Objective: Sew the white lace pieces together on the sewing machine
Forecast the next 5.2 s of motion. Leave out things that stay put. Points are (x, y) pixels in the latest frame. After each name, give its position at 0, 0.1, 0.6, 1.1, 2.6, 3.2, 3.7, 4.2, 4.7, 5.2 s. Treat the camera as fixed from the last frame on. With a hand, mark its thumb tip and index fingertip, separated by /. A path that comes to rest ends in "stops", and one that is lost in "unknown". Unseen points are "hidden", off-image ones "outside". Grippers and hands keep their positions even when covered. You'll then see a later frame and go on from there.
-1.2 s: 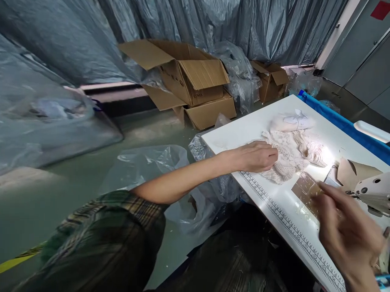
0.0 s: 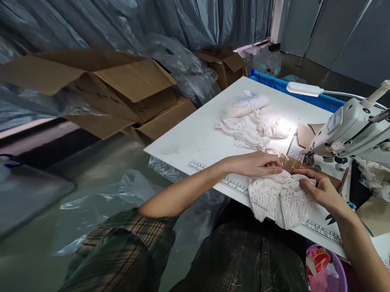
white lace piece: (282, 199) (282, 198) (285, 191) (293, 200) (310, 195) (306, 195) (307, 197) (292, 199) (286, 198) (287, 204)
left hand: (281, 173)/(279, 172) (277, 181)/(277, 170) (264, 170)/(271, 162) (290, 190)/(305, 179) (311, 214)/(325, 211) (302, 209)/(302, 208) (300, 209)/(302, 206) (285, 179)/(280, 162) (299, 183)/(295, 180) (300, 193)/(306, 186)
right hand: (296, 179)/(289, 173) (297, 179)/(290, 174) (304, 172)/(301, 165) (307, 200)/(300, 197) (321, 213)/(316, 218) (315, 210)/(311, 215) outside (322, 197)/(315, 190) (305, 182)/(302, 180) (307, 185)/(305, 182)

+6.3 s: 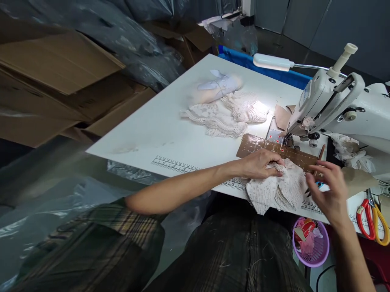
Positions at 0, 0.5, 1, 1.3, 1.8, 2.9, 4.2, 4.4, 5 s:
white lace piece: (277, 186) (281, 184) (284, 180) (281, 180) (281, 179) (277, 177) (278, 183) (280, 183) (283, 182)
pliers with red and yellow handles: (372, 214) (373, 211) (381, 225) (304, 203) (299, 202) (372, 209) stops
left hand: (283, 175)/(283, 170) (287, 173)/(284, 166) (283, 168)/(284, 167) (280, 168)/(283, 168) (280, 169)/(283, 167) (282, 167)/(284, 149) (287, 167)/(283, 171) (288, 172)/(282, 176) (289, 174)/(286, 177)
right hand: (312, 176)/(312, 171) (371, 214)/(373, 211) (358, 224)/(365, 212) (302, 203)/(305, 190) (300, 205)/(300, 190) (368, 208)/(372, 197) (296, 173)/(292, 169) (293, 175)/(290, 173) (289, 181)/(288, 178)

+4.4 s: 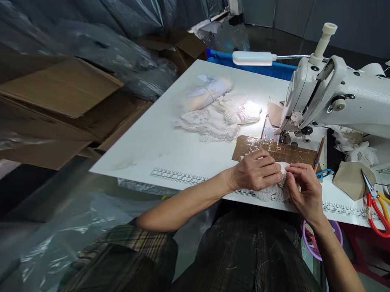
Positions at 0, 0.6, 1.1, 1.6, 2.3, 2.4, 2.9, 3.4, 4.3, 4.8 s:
left hand: (283, 172)/(277, 175) (283, 173)/(281, 177) (284, 175)/(277, 176) (284, 174)/(279, 176) (284, 174)/(279, 176) (284, 175)/(279, 176) (285, 176)/(281, 178) (286, 176)/(283, 178) (285, 177)/(280, 176) (280, 173)/(277, 159)
right hand: (289, 173)/(286, 171) (285, 180)/(284, 177) (285, 182)/(288, 177) (284, 181)/(281, 180) (284, 182)/(279, 182) (282, 183)/(279, 184) (290, 179)/(286, 177) (292, 177)/(291, 180) (304, 169)/(300, 174) (284, 171)/(286, 149)

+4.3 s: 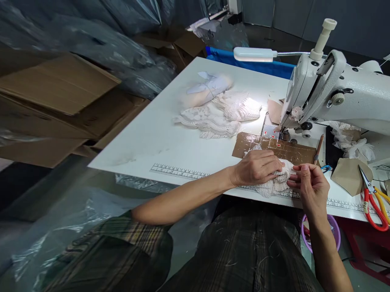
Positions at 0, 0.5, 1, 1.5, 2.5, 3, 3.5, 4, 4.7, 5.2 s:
white lace piece: (275, 178) (272, 173) (275, 168) (276, 167) (300, 174) (298, 174) (297, 173) (298, 177) stops
pliers with red and yellow handles: (372, 196) (372, 196) (372, 196) (372, 196) (372, 196) (372, 196) (372, 196) (372, 195) (347, 216) (332, 216)
left hand: (284, 172)/(280, 171) (279, 168)/(276, 155) (254, 159)/(258, 142) (252, 156)/(249, 156) (316, 195)/(323, 191) (312, 190)/(323, 186) (306, 189)/(310, 185) (310, 190)/(301, 187) (307, 191)/(301, 186) (306, 191)/(302, 186)
right hand: (303, 164)/(299, 169) (283, 167)/(285, 145) (288, 151)/(284, 139) (301, 152)/(301, 142) (329, 199)/(327, 195) (322, 195)/(318, 194) (323, 192)/(319, 197) (375, 198)/(378, 191) (349, 220)/(354, 199) (334, 219)/(335, 203)

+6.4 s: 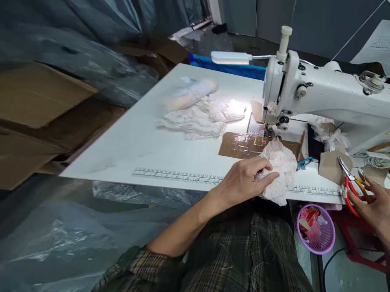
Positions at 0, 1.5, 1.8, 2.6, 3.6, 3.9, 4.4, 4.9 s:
white lace piece: (278, 170) (243, 169) (244, 169) (245, 168) (245, 172) (246, 174) stops
left hand: (279, 177)/(270, 173) (218, 165)/(222, 168) (221, 167)/(223, 170) (218, 167)/(226, 163) (223, 170)/(225, 168) (224, 171)/(228, 167) (221, 168)/(226, 169) (222, 171)/(227, 171)
right hand: (348, 186)/(361, 177) (231, 164)/(230, 162) (233, 159)/(228, 160) (232, 164)/(228, 166) (234, 163)/(230, 166) (232, 164)/(232, 168) (236, 162)/(235, 166) (232, 165)/(231, 167)

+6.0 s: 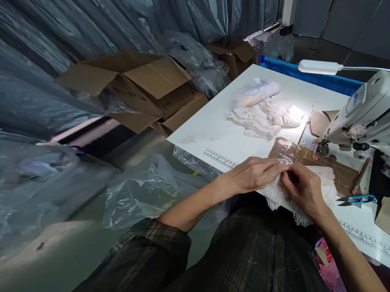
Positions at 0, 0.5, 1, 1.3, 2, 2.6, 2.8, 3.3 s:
white lace piece: (297, 191) (297, 192) (291, 191) (303, 191) (249, 162) (236, 144) (227, 142) (232, 137)
white lace piece: (285, 113) (285, 113) (285, 113) (285, 113) (285, 113) (285, 113) (278, 120) (276, 134)
left hand: (278, 170)/(288, 169) (268, 163)/(276, 161) (268, 176)/(269, 160) (295, 182)/(302, 167) (246, 142)/(250, 141) (240, 133)/(238, 129) (250, 153)/(248, 139) (252, 143)/(251, 138)
right hand: (284, 172)/(281, 174) (285, 172)/(281, 173) (300, 163)/(292, 160) (315, 178)/(318, 156) (268, 149)/(265, 138) (256, 133)/(255, 122) (259, 130)/(257, 120) (280, 115)/(285, 125)

